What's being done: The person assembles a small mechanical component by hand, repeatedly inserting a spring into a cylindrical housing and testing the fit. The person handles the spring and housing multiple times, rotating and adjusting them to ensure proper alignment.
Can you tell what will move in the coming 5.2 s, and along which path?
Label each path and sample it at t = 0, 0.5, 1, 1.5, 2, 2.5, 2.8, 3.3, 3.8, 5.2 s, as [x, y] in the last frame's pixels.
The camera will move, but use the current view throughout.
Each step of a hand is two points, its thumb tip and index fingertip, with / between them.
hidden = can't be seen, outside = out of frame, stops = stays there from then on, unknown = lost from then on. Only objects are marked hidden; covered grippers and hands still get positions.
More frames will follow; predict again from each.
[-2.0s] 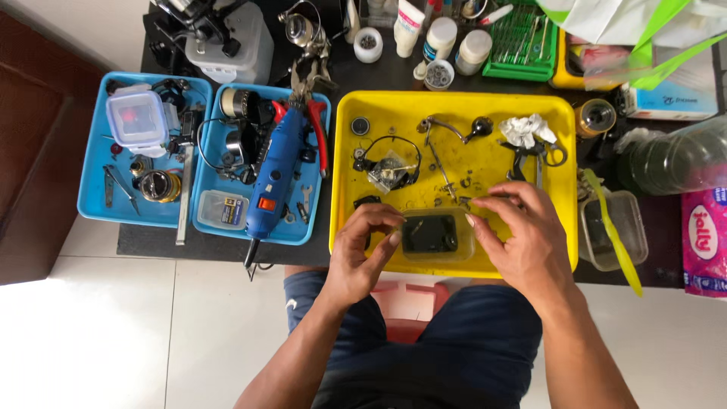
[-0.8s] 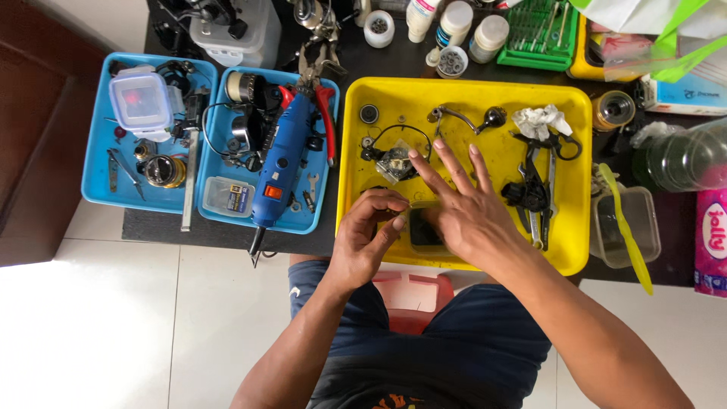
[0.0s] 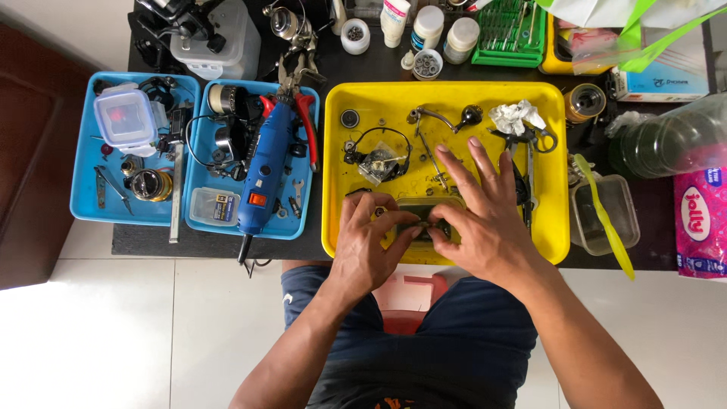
small brass pinion gear shaft: [424, 226] [417, 224] [415, 215] [416, 214] [412, 217] [414, 219] [419, 219] [432, 211] [427, 209] [429, 203]
small gray piece of sandpaper: hidden hidden hidden hidden hidden hidden [483, 230] [443, 198] [427, 198] [432, 189]
left hand: [417, 228]/[414, 219] [409, 224]/[406, 221] [409, 222]/[405, 211] [414, 221]/[406, 216] [414, 224]/[405, 216] [413, 224]/[407, 216] [416, 227]/[413, 212] [434, 222]/[431, 205] [430, 221]/[427, 203] [432, 216]/[427, 199]
right hand: [432, 229]/[439, 222] [435, 228]/[439, 226] [433, 222]/[430, 217] [452, 220]/[451, 215] [504, 226]/[513, 219] [506, 225]/[523, 219] [487, 251]/[489, 243] [448, 214]/[449, 210] [441, 203]/[445, 206] [440, 200]/[451, 204]

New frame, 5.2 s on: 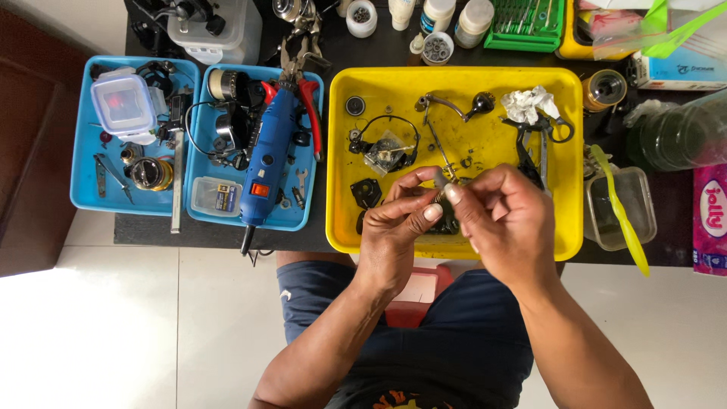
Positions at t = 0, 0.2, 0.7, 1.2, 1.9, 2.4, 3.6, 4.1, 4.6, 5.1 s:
small brass pinion gear shaft: [438, 197] [440, 198] [436, 202] [421, 198] [431, 219] [447, 213] [435, 210] [430, 203] [426, 190] [421, 193]
small gray piece of sandpaper: [442, 182] [444, 182] [439, 188] [464, 193] [445, 228] [457, 212] [441, 203] [436, 191] [428, 192] [425, 188]
left hand: [441, 210]/[437, 193] [442, 210]/[439, 192] [438, 212]/[436, 193] [419, 206]/[415, 202] [429, 233]/[421, 215] [440, 232]/[439, 217] [436, 221]/[434, 207] [428, 214]/[427, 201] [425, 206]/[421, 193] [424, 202]/[422, 188]
right hand: [450, 194]/[461, 198] [452, 197]/[464, 203] [448, 202]/[459, 206] [476, 196]/[471, 205] [449, 242]/[463, 233] [466, 218]/[470, 210] [443, 208]/[455, 215] [440, 198]/[445, 192] [429, 194]/[432, 183] [429, 188]/[426, 182]

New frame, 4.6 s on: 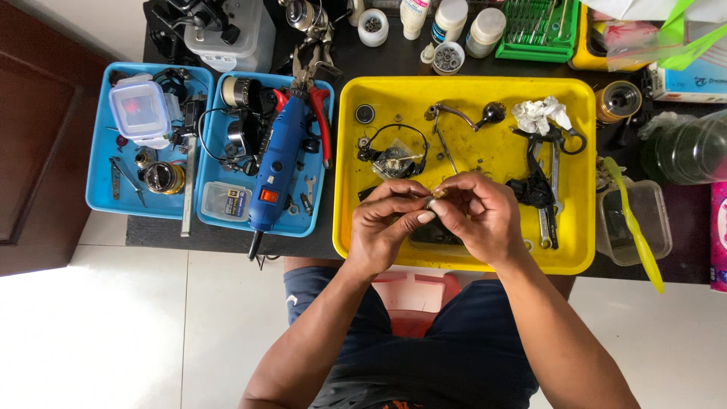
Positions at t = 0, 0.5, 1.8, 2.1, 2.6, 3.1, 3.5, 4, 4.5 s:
small brass pinion gear shaft: [433, 200] [427, 203] [427, 202] [424, 202] stops
small gray piece of sandpaper: [435, 201] [432, 198] [434, 186] [430, 190] [424, 189] [425, 191] [431, 188] [424, 194] [426, 194]
right hand: [436, 204]/[439, 192] [435, 197]/[433, 191] [443, 195]/[439, 198] [435, 199]/[432, 193] [425, 194]/[420, 186] [425, 200]/[422, 190] stops

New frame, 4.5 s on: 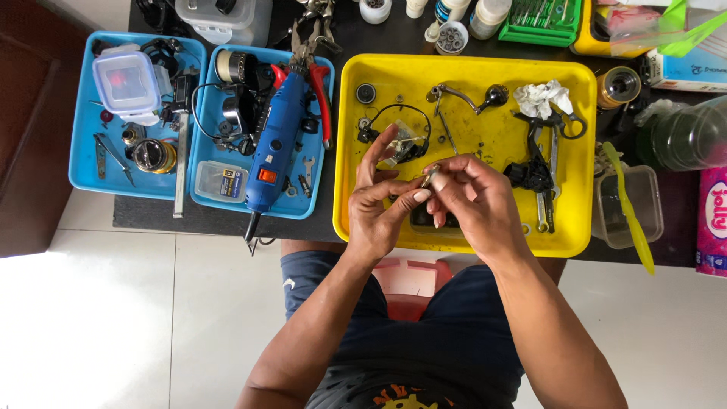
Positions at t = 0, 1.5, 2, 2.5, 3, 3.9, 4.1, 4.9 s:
small brass pinion gear shaft: [426, 182] [431, 180] [431, 186] [433, 188] [433, 187] [432, 188] [432, 190] [433, 201]
small gray piece of sandpaper: [432, 174] [441, 170] [433, 179] [437, 172] [431, 180] [424, 182] [435, 170] [437, 198]
left hand: [429, 193]/[426, 181] [431, 193]/[428, 181] [434, 198]/[431, 189] [437, 199]/[434, 192] [435, 200]/[433, 193] [433, 202]/[432, 194] [433, 201]/[430, 194] [431, 203]/[437, 195]
right hand: [434, 180]/[428, 174] [439, 178]/[431, 173] [436, 189]/[436, 181] [440, 183]/[438, 181] [439, 189]/[439, 183] [434, 189]/[438, 184] [446, 181]/[445, 184] [451, 209]/[451, 215]

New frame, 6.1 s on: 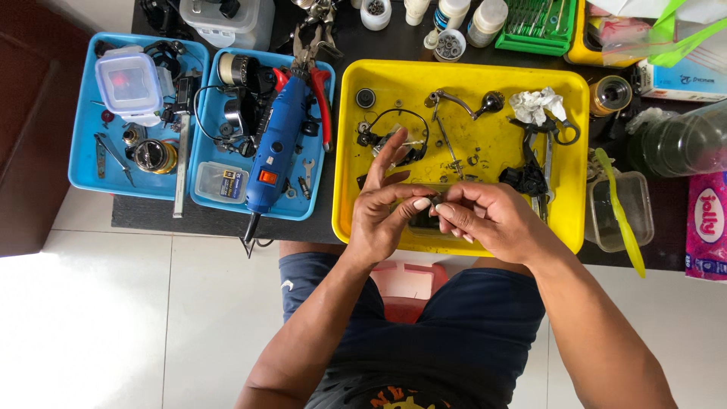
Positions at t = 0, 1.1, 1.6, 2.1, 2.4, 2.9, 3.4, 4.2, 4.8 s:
small gray piece of sandpaper: [435, 204] [434, 195] [432, 195] [434, 198] [433, 198] [434, 200] [436, 202] [436, 201] [453, 197]
left hand: [426, 199]/[433, 191] [433, 203]/[433, 196] [431, 203]/[434, 197] [430, 203]/[431, 197] [432, 205]/[433, 200] [426, 200]/[428, 196] [426, 200]/[429, 196] [430, 204]/[434, 200] [413, 196]/[417, 186]
right hand: [442, 211]/[440, 221] [444, 200]/[443, 216] [443, 201]/[446, 219] [441, 203]/[441, 219] [447, 203]/[445, 217] [442, 208]/[437, 223] [440, 209]/[439, 223] [447, 207]/[445, 223] [465, 209]/[450, 193]

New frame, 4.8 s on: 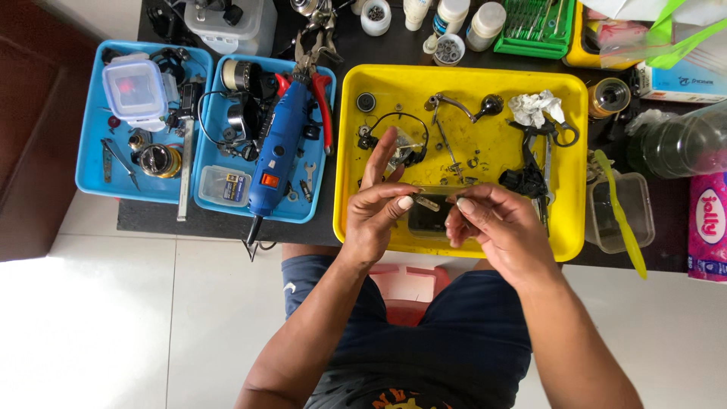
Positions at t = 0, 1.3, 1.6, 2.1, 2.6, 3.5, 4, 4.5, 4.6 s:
small brass pinion gear shaft: [426, 203] [435, 196] [438, 192] [431, 189] [436, 191] stops
small gray piece of sandpaper: [453, 199] [437, 192] [447, 179] [432, 183] [448, 170] [440, 178] [444, 171] [432, 181] [441, 171]
left hand: [413, 198]/[418, 188] [430, 203]/[434, 199] [432, 201]/[434, 196] [425, 195]/[429, 192] [428, 199]/[429, 195] [433, 202]/[432, 196] stops
right hand: [465, 211]/[451, 195] [444, 202]/[444, 184] [449, 190]/[446, 183] [435, 195]/[440, 184] [449, 181]/[446, 189] [445, 187]/[444, 185] [448, 184]/[444, 187] [440, 191]/[440, 182] [445, 185]/[441, 187]

